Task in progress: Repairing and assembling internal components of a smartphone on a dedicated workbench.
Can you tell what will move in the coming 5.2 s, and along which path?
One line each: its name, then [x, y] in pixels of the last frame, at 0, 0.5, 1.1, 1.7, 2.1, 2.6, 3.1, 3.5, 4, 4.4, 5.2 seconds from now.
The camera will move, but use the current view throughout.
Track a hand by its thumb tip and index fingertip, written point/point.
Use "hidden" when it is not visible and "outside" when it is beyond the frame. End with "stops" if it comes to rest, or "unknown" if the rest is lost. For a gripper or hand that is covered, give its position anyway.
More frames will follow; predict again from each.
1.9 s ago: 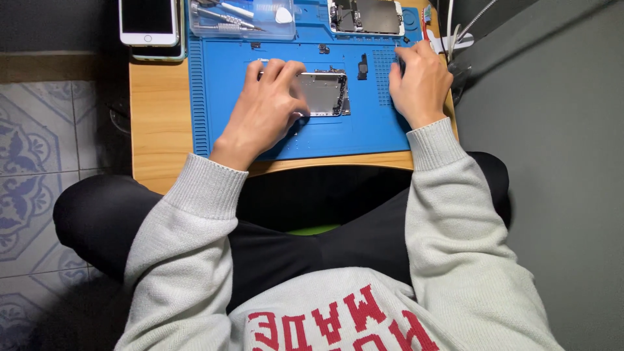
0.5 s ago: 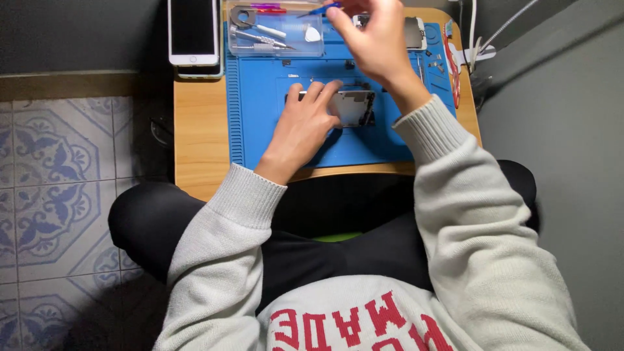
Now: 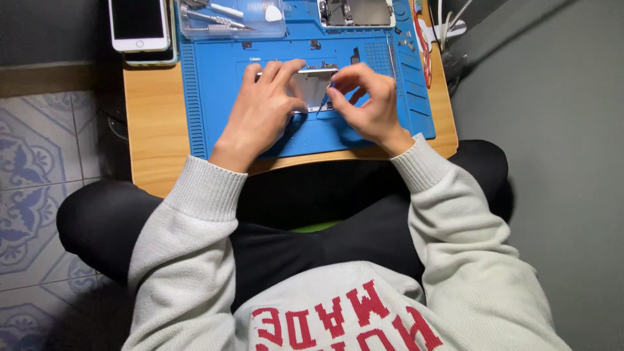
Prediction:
small blue screwdriver: [327, 95] [323, 88] [322, 90] [316, 88] [320, 89] [319, 92] [317, 88] [316, 87] [315, 87] [317, 86] [322, 88]
right hand: [330, 88]/[335, 78] [321, 90]/[332, 76] [318, 91]/[329, 77] [312, 87]/[318, 78] [316, 80]/[323, 74] [315, 82]/[315, 77] [314, 86]/[311, 72] [314, 87]/[309, 69] [312, 85]/[311, 71] [314, 84]/[313, 73] [317, 84]/[315, 75]

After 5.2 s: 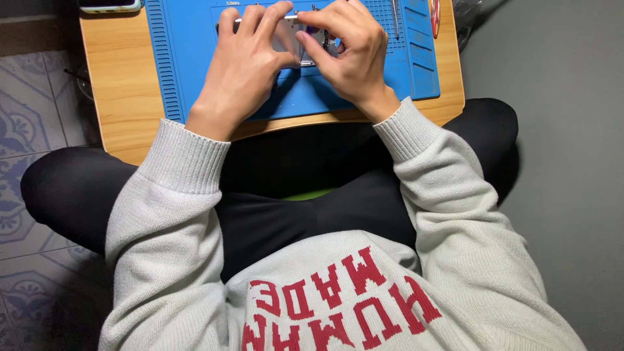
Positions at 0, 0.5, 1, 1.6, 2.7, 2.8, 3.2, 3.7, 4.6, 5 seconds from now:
small blue screwdriver: [308, 34] [306, 34] [313, 26] [352, 1] [333, 19] [333, 18] outside outside outside outside
metal tweezers: [396, 17] [396, 17] [396, 17] [396, 17] [396, 17] [396, 17] [396, 17] [396, 17] outside [379, 4]
left hand: [290, 58]/[299, 65] [292, 57]/[299, 65] [284, 57]/[290, 67] [270, 65]/[277, 44] [300, 48]/[298, 50] [300, 49]/[297, 53] [290, 34]/[289, 42] [286, 38]/[288, 40] [286, 23]/[283, 31] [288, 31]/[284, 36]
right hand: [301, 30]/[298, 17] [302, 35]/[297, 14] [313, 31]/[310, 1] [348, 1]/outside [336, 18]/outside [336, 18]/outside outside outside outside outside

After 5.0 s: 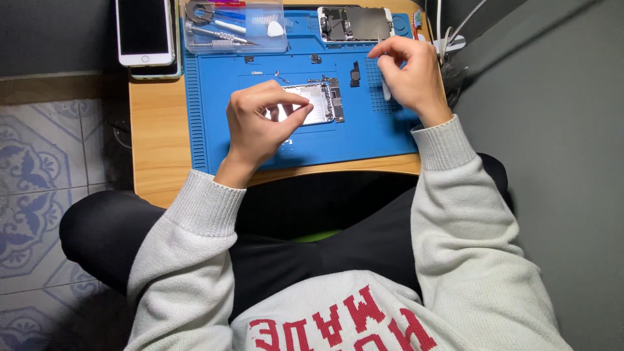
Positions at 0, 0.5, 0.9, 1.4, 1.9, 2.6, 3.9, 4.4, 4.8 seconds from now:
metal tweezers: [384, 78] [379, 66] [362, 74] [349, 79] [349, 78] [317, 17] [329, 6] [405, 64] [401, 76]
left hand: [310, 101]/[307, 106] [312, 104]/[306, 110] [314, 107]/[309, 111] [315, 110]/[314, 108] [314, 109]/[310, 107] [299, 116]/[290, 101] [297, 121]/[288, 118] [297, 121]/[290, 117] [304, 121]/[300, 116]
right hand: [386, 60]/[373, 59] [358, 76]/[352, 71] [347, 82]/[345, 85] [337, 85]/[338, 87] [338, 83]/[338, 85] [316, 25]/[315, 32] [330, 17]/[328, 14] [402, 64]/[397, 54] [397, 74]/[394, 58]

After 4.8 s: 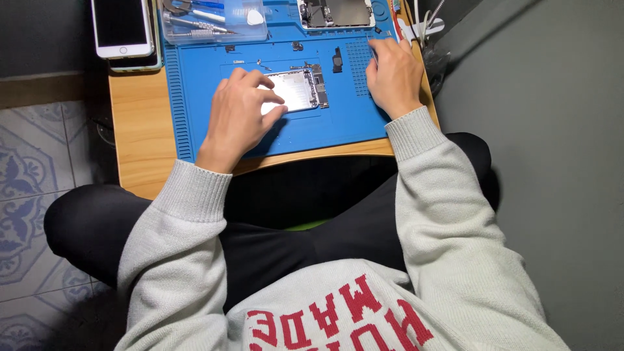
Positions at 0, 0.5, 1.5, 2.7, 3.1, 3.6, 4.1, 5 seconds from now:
opened silver phone housing: [279, 93] [266, 91] [268, 91] [271, 90] [271, 90] [276, 89] stops
metal tweezers: [374, 55] [335, 72] [322, 93] [319, 94] [328, 77] [323, 48] [303, 11] [309, 17]
small thin flex cable: hidden [306, 100] [300, 99] [302, 100] [307, 81] [301, 51] [293, 19] [297, 25]
left hand: [284, 107]/[280, 102] [292, 115]/[290, 109] [291, 116]/[284, 106] [282, 84]/[281, 92] [282, 87]/[281, 85] [282, 94]/[280, 92] [281, 96]/[277, 100] [282, 95]/[278, 100]
right hand: [376, 57]/[372, 41] [340, 70]/[336, 66] [319, 92]/[316, 90] [319, 91]/[318, 91] [333, 76]/[332, 76] [331, 47]/[330, 46] [307, 10]/[307, 4] [312, 17]/[312, 11]

